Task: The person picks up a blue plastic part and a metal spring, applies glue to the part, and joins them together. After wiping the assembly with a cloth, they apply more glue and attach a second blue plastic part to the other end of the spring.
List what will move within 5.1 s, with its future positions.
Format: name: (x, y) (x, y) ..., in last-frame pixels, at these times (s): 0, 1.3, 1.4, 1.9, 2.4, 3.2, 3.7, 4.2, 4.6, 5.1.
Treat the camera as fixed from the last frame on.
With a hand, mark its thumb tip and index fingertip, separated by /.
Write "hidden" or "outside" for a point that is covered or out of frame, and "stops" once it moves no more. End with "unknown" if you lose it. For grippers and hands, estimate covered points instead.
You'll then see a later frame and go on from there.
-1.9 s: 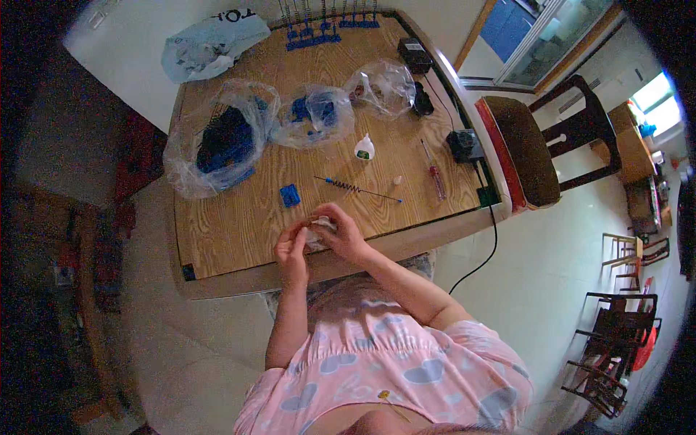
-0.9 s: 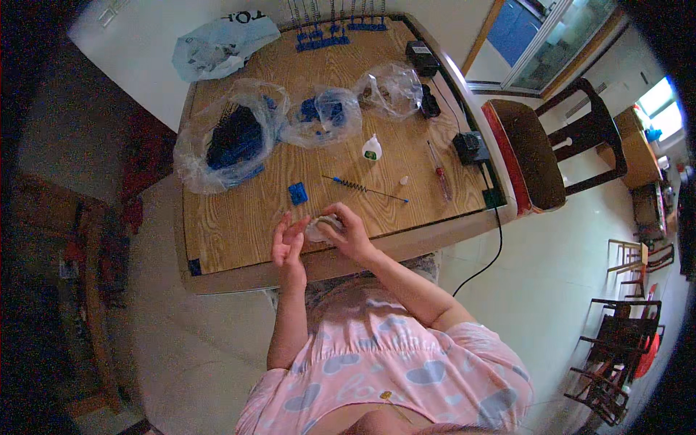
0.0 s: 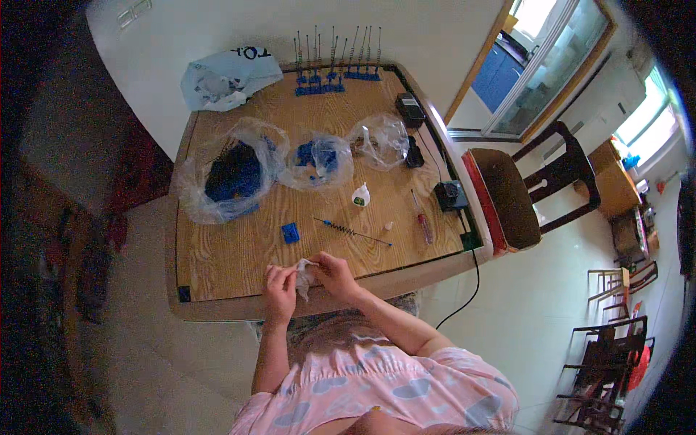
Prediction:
crumpled white tissue: (304, 277) (239, 251) stops
blue plastic base part: (290, 233) (295, 232) (297, 233) (308, 247) (330, 254) (330, 258) (335, 260) stops
small white glue bottle: (361, 197) (364, 193) (365, 192) (364, 246) (376, 250) stops
left hand: (295, 273)/(292, 272) (301, 241)/(289, 228) (302, 241)/(291, 228) (311, 254)/(303, 242) (332, 256)/(330, 249) (334, 257)/(331, 252) (338, 260)/(334, 255) stops
right hand: (311, 267)/(311, 261) (369, 201)/(375, 185) (368, 200)/(374, 186) (361, 253)/(366, 243) (385, 258)/(381, 240) (387, 250)/(378, 234) stops

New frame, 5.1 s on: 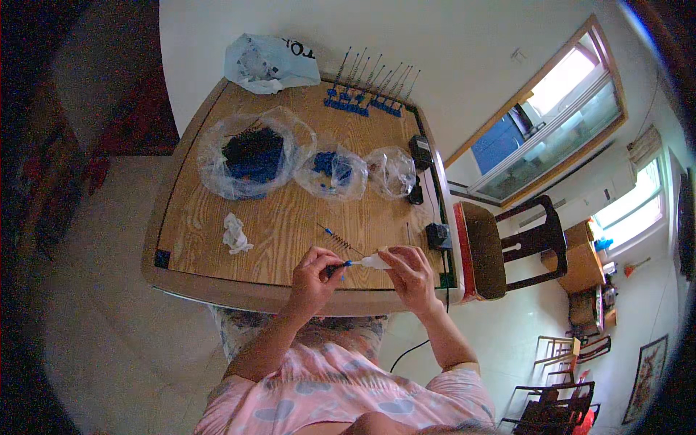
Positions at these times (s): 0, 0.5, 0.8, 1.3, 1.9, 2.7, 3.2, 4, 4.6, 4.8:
blue plastic base part: (338, 268) (342, 268) (351, 257) (356, 246) (357, 247) stops
small white glue bottle: (375, 262) (384, 253) (390, 251) (395, 246) (395, 246) (394, 247) (394, 247) (404, 243) (395, 249) (394, 248)
left hand: (343, 269)/(339, 263) (344, 266)/(342, 261) (351, 256)/(349, 252) (356, 245)/(354, 240) (359, 246)/(356, 242) (359, 249)/(357, 244) stops
right hand: (390, 268)/(384, 252) (397, 266)/(396, 250) (406, 262)/(407, 249) (410, 259)/(410, 245) (410, 259)/(407, 246) (408, 258)/(408, 246) (410, 262)/(407, 247) (408, 255)/(414, 243) (410, 256)/(406, 242) (411, 257)/(406, 242)

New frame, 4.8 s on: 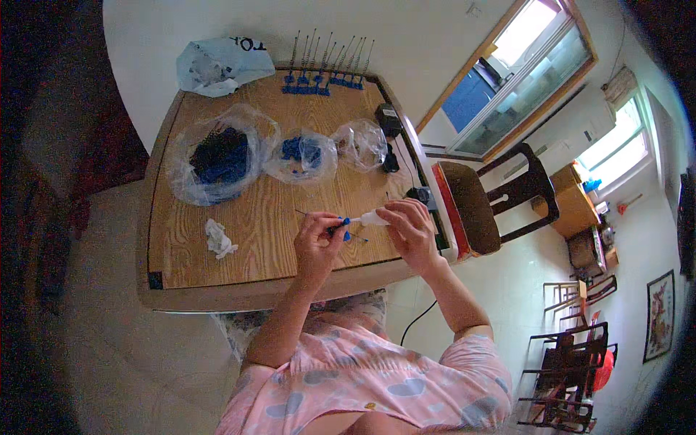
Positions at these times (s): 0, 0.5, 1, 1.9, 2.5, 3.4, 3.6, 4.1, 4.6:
blue plastic base part: (341, 228) (342, 229) (340, 228) (291, 225) (294, 229) (337, 229) (337, 229) (337, 230) (337, 236)
small white glue bottle: (373, 219) (371, 219) (381, 188) (362, 192) stops
metal spring rod with blue tip: (353, 235) (353, 235) (353, 235) (353, 235) (312, 214) (382, 229) (381, 228) (379, 230) (380, 217)
left hand: (343, 227)/(339, 223) (344, 227)/(341, 223) (338, 228)/(335, 223) (288, 224)/(284, 220) (289, 228)/(285, 225) (339, 229)/(336, 224) (341, 229)/(337, 224) (340, 231)/(338, 226) (344, 235)/(340, 229)
right hand: (393, 224)/(384, 210) (390, 224)/(380, 209) (379, 196)/(385, 180) (377, 196)/(382, 186) (319, 223)/(310, 212) (388, 242)/(364, 224) (388, 241)/(365, 224) (388, 239)/(365, 224) (379, 237)/(368, 227)

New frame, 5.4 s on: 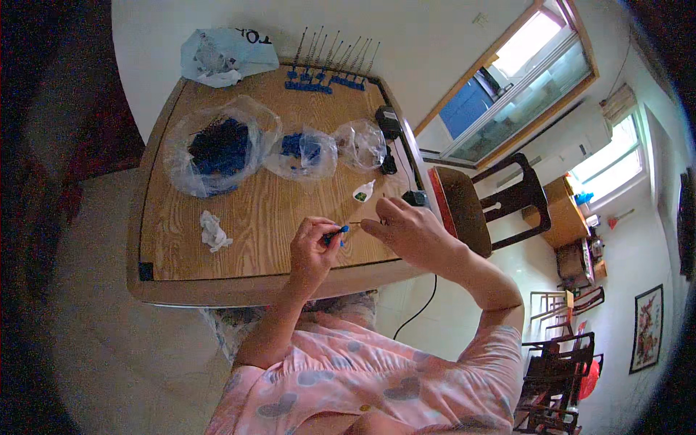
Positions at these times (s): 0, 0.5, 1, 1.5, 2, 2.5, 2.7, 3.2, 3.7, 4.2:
metal spring rod with blue tip: (386, 221) (378, 242) (376, 240) (382, 231) (377, 221) (384, 209) (385, 210) (381, 233) (381, 239) (381, 238)

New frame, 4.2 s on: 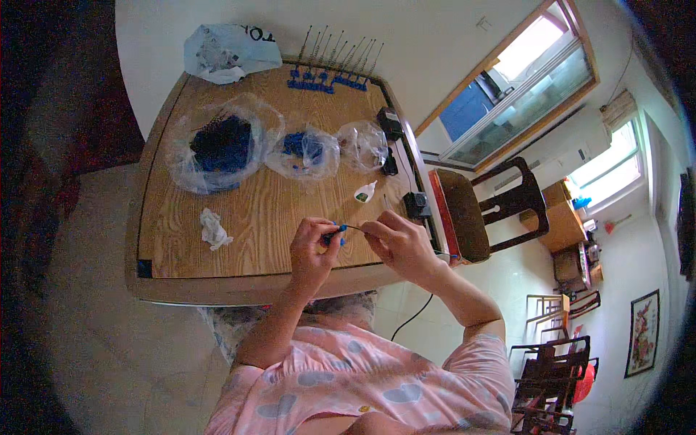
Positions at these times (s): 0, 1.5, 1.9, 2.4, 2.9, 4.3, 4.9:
blue plastic base part: (335, 234) (336, 234) (336, 237) (338, 240) (341, 241) (278, 299) (279, 299)
metal spring rod with blue tip: (385, 239) (386, 238) (388, 230) (391, 228) (390, 231) (313, 301) (310, 302)
left hand: (339, 233)/(335, 229) (340, 234)/(336, 229) (342, 237)/(339, 231) (344, 241)/(341, 235) (344, 243)/(342, 236) (281, 301)/(279, 296) (282, 299)/(280, 294)
right hand: (372, 237)/(368, 229) (374, 239)/(367, 229) (376, 238)/(369, 229) (368, 235)/(371, 227) (374, 240)/(369, 228) (303, 305)/(304, 297) (302, 304)/(302, 296)

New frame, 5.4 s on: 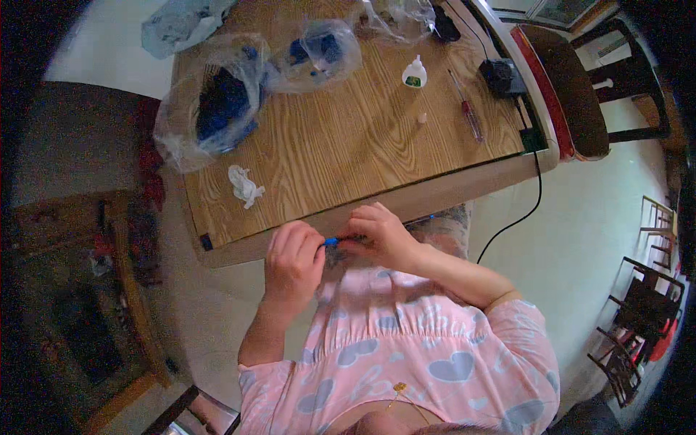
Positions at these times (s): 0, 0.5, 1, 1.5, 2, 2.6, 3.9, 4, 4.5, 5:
blue plastic base part: (326, 244) (327, 239) (344, 252) (350, 253) (349, 253) (350, 252) (350, 251) stops
metal spring rod with blue tip: (361, 236) (365, 226) (359, 184) (366, 184) (367, 186) (368, 185) (371, 185) (370, 185) (394, 197) (392, 198)
left hand: (321, 249)/(319, 242) (320, 245)/(319, 239) (346, 240)/(351, 239) (349, 242)/(356, 241) (351, 242)/(356, 242) (352, 242)/(356, 242) (353, 241)/(356, 240) (353, 241)/(355, 240) stops
right hand: (346, 246)/(346, 235) (345, 241)/(341, 229) (364, 225)/(359, 222) (362, 227)/(356, 227) (361, 228)/(357, 230) (361, 228)/(358, 230) (362, 227)/(360, 231) (362, 227)/(360, 230) (368, 232)/(361, 230) (369, 231)/(360, 226)

